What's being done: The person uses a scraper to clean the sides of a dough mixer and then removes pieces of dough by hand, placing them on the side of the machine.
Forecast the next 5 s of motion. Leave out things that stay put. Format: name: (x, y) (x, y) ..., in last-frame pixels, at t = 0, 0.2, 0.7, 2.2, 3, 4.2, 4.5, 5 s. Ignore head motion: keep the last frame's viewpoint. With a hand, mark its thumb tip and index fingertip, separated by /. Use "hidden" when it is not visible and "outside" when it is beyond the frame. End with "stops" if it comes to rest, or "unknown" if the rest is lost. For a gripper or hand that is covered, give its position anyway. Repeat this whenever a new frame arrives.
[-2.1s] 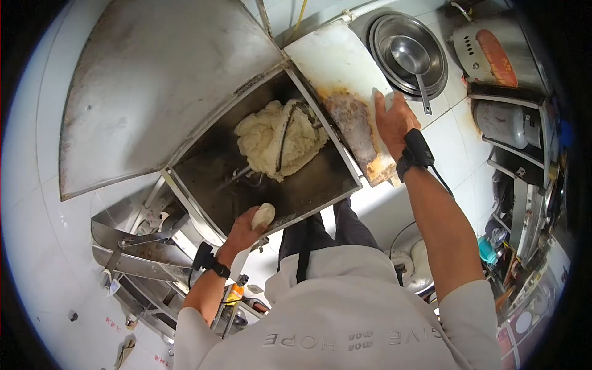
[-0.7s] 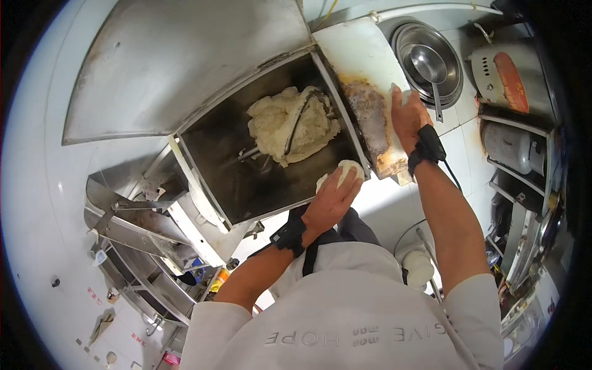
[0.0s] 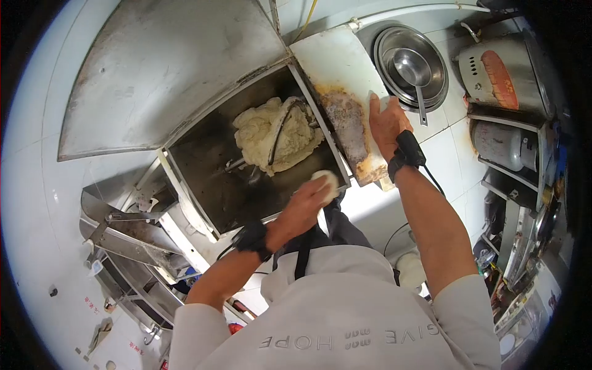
small lump of pale dough: (326, 185) (330, 182) (331, 169) (277, 191) (237, 194) (233, 219) (240, 216) (278, 189)
left hand: (321, 200)/(328, 186) (329, 193)/(338, 176) (329, 173)/(333, 170) (274, 199)/(277, 196) (237, 201)/(242, 191) (222, 225)/(231, 221) (233, 220)/(240, 216) (274, 192)/(280, 189)

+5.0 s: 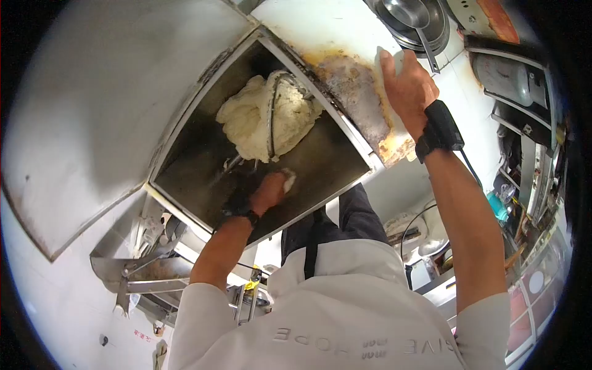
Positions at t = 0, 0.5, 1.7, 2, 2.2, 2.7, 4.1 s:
small lump of pale dough: (289, 179) (264, 199) (342, 128) (340, 131) (345, 142) (269, 61) (352, 146)
left hand: (284, 184)/(290, 178) (265, 204)/(273, 194) (342, 141)/(336, 132) (339, 139)/(334, 132) (346, 154)/(340, 146) (267, 64)/(267, 60) (356, 147)/(345, 149)

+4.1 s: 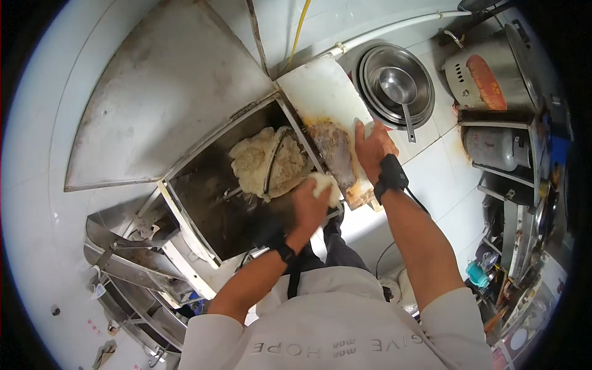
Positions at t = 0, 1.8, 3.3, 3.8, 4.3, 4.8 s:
small lump of pale dough: (326, 188) (287, 119) (221, 141) (266, 108) (177, 180) (234, 135)
left hand: (329, 188)/(320, 189) (283, 122)/(284, 119) (220, 145)/(221, 144) (269, 102)/(262, 108) (175, 174)/(181, 177) (230, 135)/(231, 136)

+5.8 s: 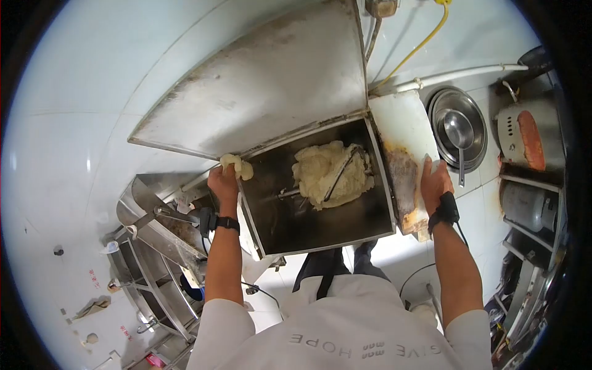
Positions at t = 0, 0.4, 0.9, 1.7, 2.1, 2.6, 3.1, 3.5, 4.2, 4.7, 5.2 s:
small lump of pale dough: (238, 166) (247, 187) (267, 238) (251, 168) (258, 166) (276, 164) (255, 165) (271, 165) (260, 174) (273, 230) (269, 204)
left hand: (232, 165)/(226, 167) (246, 195)/(242, 198) (261, 245)/(258, 244) (252, 169)/(252, 169) (266, 173)/(257, 173) (281, 166)/(275, 165) (261, 165)/(257, 160) (277, 170)/(275, 172) (254, 176)/(255, 175) (265, 236)/(263, 236) (260, 209)/(259, 209)

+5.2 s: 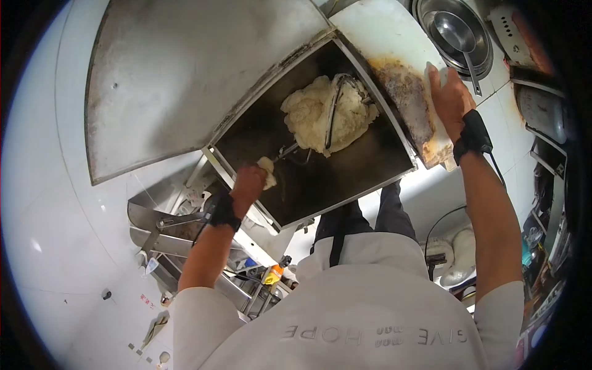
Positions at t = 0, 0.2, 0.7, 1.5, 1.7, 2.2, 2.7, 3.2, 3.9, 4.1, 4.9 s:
small lump of pale dough: (267, 172) (289, 197) (300, 183) (307, 194) (325, 177) (375, 162) (381, 144) (389, 139) (281, 158) (276, 156) (264, 134)
left hand: (260, 181)/(259, 180) (283, 202)/(283, 200) (297, 188)/(298, 187) (302, 201)/(302, 199) (320, 181)/(322, 180) (373, 170)/(372, 168) (382, 147)/(379, 150) (390, 142)/(385, 141) (289, 160)/(290, 157) (280, 156)/(282, 155) (272, 147)/(267, 145)

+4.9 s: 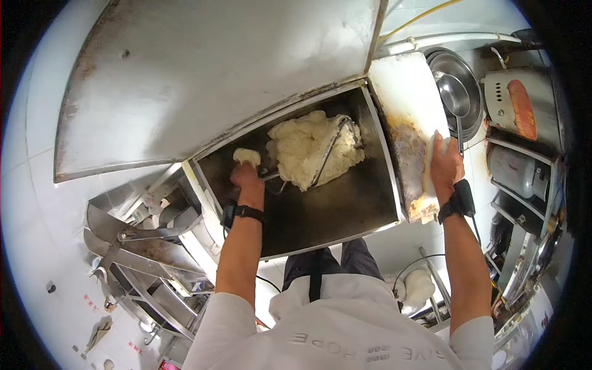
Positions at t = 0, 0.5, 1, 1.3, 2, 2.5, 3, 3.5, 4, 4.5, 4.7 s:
small lump of pale dough: (247, 157) (254, 145) (255, 148) (277, 132) stops
left hand: (253, 172)/(248, 169) (258, 159)/(251, 150) (265, 166)/(255, 151) (274, 147)/(269, 141) (254, 143)/(249, 137) (243, 146)/(244, 139) (246, 147)/(251, 140) (264, 142)/(265, 142) (293, 156)/(291, 156) (250, 222)/(251, 214) (246, 223)/(247, 214)
right hand: (438, 136)/(446, 140) (438, 138)/(449, 141) (439, 136)/(449, 139) (439, 136)/(448, 140) (440, 136)/(447, 142) (439, 135)/(446, 141) (440, 137)/(448, 141) (440, 136)/(446, 139) (439, 137)/(447, 141) (444, 141)/(448, 137) (460, 181)/(455, 173)

